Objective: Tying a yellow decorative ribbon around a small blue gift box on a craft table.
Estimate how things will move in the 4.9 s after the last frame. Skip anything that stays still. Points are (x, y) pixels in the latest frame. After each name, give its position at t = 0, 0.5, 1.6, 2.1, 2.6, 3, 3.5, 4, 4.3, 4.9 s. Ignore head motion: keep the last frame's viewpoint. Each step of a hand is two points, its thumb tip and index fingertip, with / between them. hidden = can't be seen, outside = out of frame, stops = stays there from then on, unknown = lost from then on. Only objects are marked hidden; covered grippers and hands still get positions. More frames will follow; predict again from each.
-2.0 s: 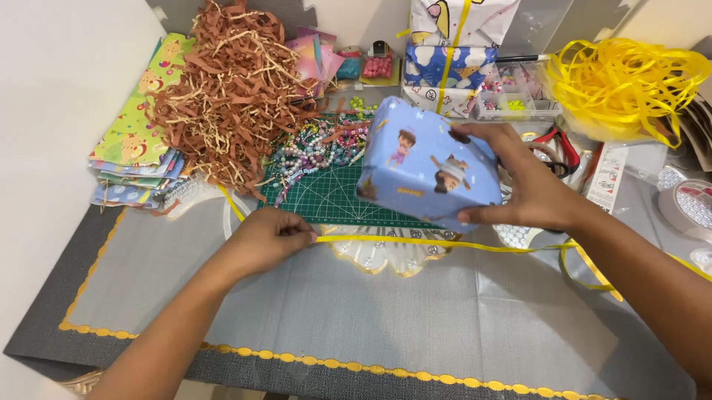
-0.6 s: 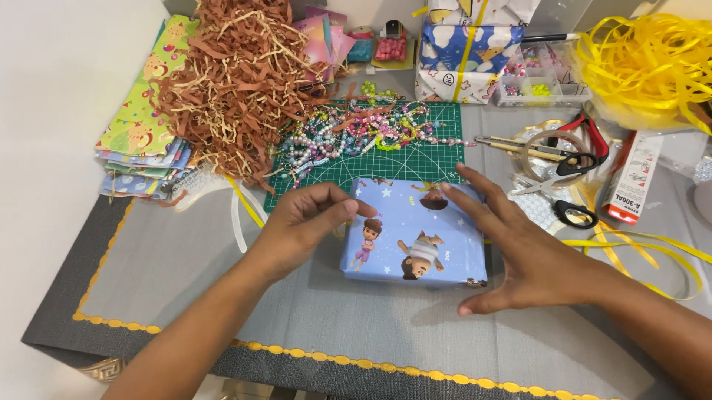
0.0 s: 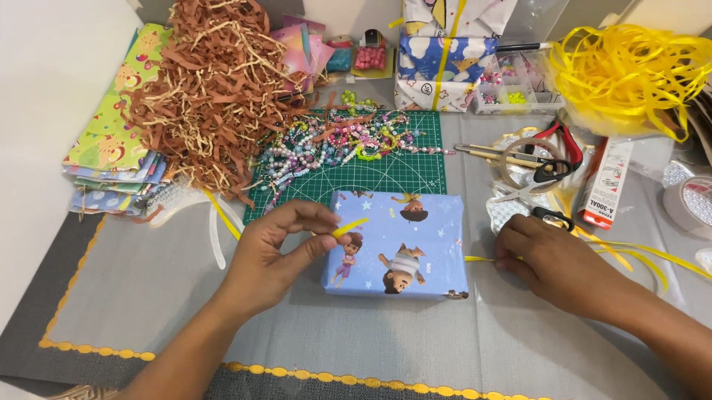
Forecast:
long yellow ribbon strip: (478, 259) (495, 246) (427, 225) (398, 227) (393, 221) (386, 205) (389, 232) (379, 221) (379, 218) (372, 215)
left hand: (333, 238)/(336, 222) (348, 249)/(353, 249) (374, 232)/(380, 231) (378, 235)/(379, 230) (366, 230)/(366, 225) (365, 218)/(366, 204) (350, 190)/(362, 174) (359, 218)/(378, 209) (374, 228)/(376, 219) (367, 217)/(378, 195)
right hand: (500, 261)/(504, 263) (539, 243)/(514, 220) (421, 239)/(411, 228) (377, 212)/(370, 211) (377, 205)/(367, 201) (374, 239)/(372, 222) (365, 226)/(362, 235) (389, 206)/(369, 213) (384, 208)/(368, 217) (380, 211)/(375, 204)

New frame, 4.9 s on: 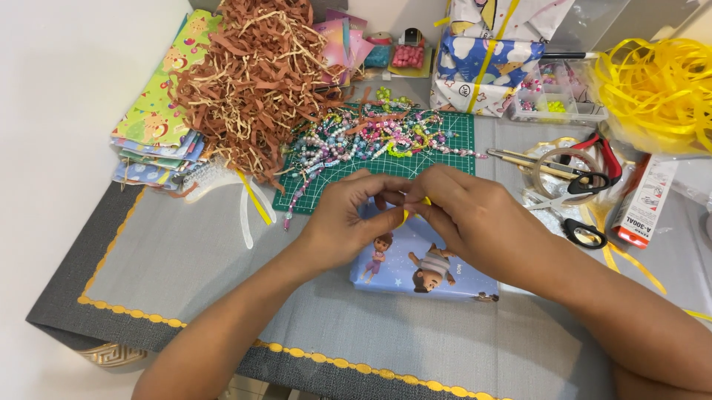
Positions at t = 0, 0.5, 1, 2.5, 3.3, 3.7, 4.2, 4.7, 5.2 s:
long yellow ribbon strip: (409, 211) (409, 202) (409, 217) (417, 224) (403, 237) (396, 233) (389, 236) stops
left hand: (403, 213)/(416, 192) (398, 199)/(400, 199) (397, 230)/(388, 235) (398, 228)/(385, 243) (384, 273)/(400, 257) (406, 288)/(407, 281) (402, 298)/(405, 288) (403, 311)/(398, 307) (366, 354)/(384, 343)
right hand: (419, 207)/(416, 200) (422, 198)/(432, 194) (425, 203)/(430, 195) (444, 246)/(433, 217) (416, 193)/(432, 195) (392, 208)/(378, 201) (382, 195)/(379, 188) (380, 190)/(383, 192) (382, 190)/(383, 197)

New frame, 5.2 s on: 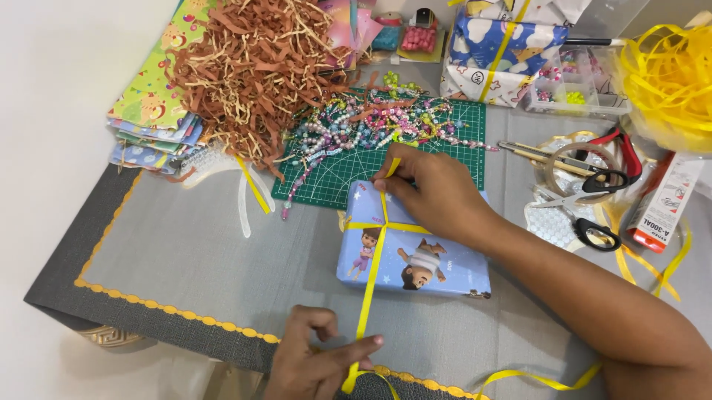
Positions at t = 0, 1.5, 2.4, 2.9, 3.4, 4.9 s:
light blue cartoon-wrapped gift box: (414, 241) (423, 241) (435, 252) (437, 255) (420, 263) (422, 202)
long yellow ribbon strip: (385, 226) (405, 216) (417, 234) (417, 241) (387, 248) (420, 193)
left hand: (357, 349)/(376, 339) (375, 343)/(365, 325) (359, 233)/(361, 236) (380, 188)/(389, 183) (377, 152)/(387, 143) (435, 146)/(434, 142)
right hand: (381, 181)/(382, 188) (399, 169)/(410, 170) (408, 183)/(408, 182) (407, 184)/(408, 185) (379, 207)/(376, 202) (457, 133)/(464, 139)

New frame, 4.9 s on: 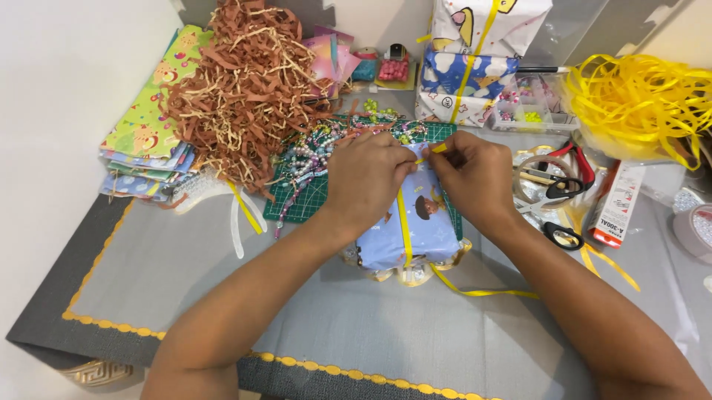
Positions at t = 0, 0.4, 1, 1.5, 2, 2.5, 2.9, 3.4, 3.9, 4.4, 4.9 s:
long yellow ribbon strip: (403, 206) (407, 205) (411, 152) (430, 151) (459, 154) (436, 150) (436, 149) (440, 149) (445, 147) (450, 148) (436, 145)
left hand: (413, 163)/(412, 159) (405, 161)/(409, 165) (402, 149)/(405, 131) (399, 156)/(411, 132) (390, 171)/(408, 130) (396, 163)/(407, 129) (399, 158)/(406, 128) (399, 157)/(407, 128) (402, 161)/(407, 130) (402, 159)/(406, 130) (399, 157)/(401, 129)
right hand: (432, 150)/(439, 156) (430, 157)/(435, 153) (452, 150)/(446, 127) (447, 150)/(456, 103) (592, 78)/(629, 22) (480, 181)/(477, 178) (460, 186)/(459, 184) (467, 195)/(460, 180) (519, 137)/(518, 140) (580, 90)/(587, 91) (447, 169)/(461, 179)

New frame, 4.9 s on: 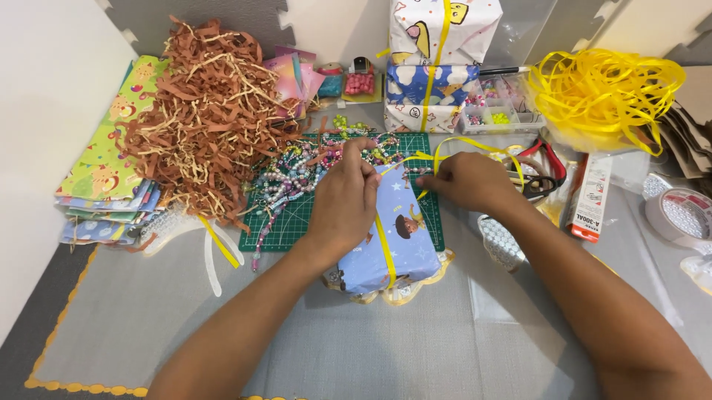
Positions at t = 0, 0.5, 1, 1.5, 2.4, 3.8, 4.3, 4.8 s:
long yellow ribbon strip: (409, 159) (403, 157) (394, 158) (374, 159) (377, 166) (374, 180) stops
left hand: (373, 176)/(372, 147) (372, 175)/(370, 146) (368, 176)/(358, 144) (365, 172)/(342, 140) (383, 170)/(377, 151) (188, 148)/(176, 169) (368, 169)/(366, 166) (370, 166)/(371, 172)
right hand: (424, 181)/(439, 189) (425, 169)/(423, 169) (397, 165)/(396, 158) (370, 165)/(370, 169) (388, 162)/(386, 184) (380, 165)/(392, 184) (384, 161)/(394, 183) (384, 160)/(390, 182)

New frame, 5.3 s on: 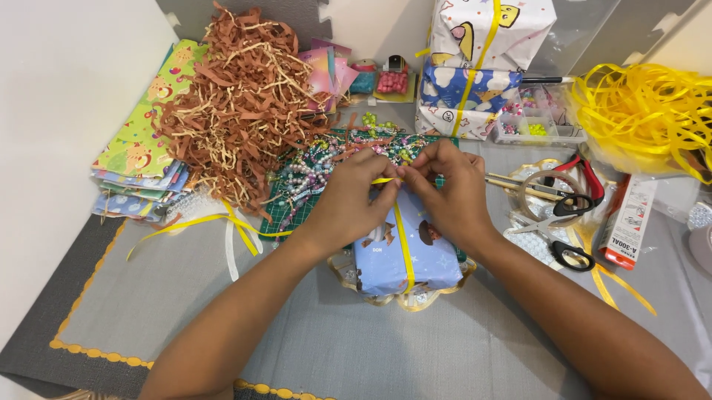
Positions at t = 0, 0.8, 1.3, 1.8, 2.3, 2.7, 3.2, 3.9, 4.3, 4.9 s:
light blue cartoon-wrapped gift box: (404, 234) (404, 234) (404, 234) (407, 229) (406, 224) (393, 230) (383, 229) stops
long yellow ribbon strip: (397, 181) (400, 178) (403, 181) (391, 184) (387, 185) (381, 186) (370, 188) (381, 187) stops
left hand: (396, 180)/(395, 183) (394, 173)/(395, 181) (390, 175)/(394, 180) (373, 171)/(382, 162) (368, 169)/(376, 171) (364, 167)/(370, 157) (360, 168)/(373, 177) (373, 187)/(381, 184) (370, 187)/(379, 152) (377, 184)/(386, 181)
right hand: (405, 169)/(416, 169) (401, 183)/(407, 172) (405, 176)/(409, 174) (413, 189)/(415, 196) (399, 191)/(409, 192) (405, 203)/(415, 203) (387, 216)/(387, 219) (392, 213)/(394, 212) (391, 215)/(397, 221) (394, 220)/(408, 225)

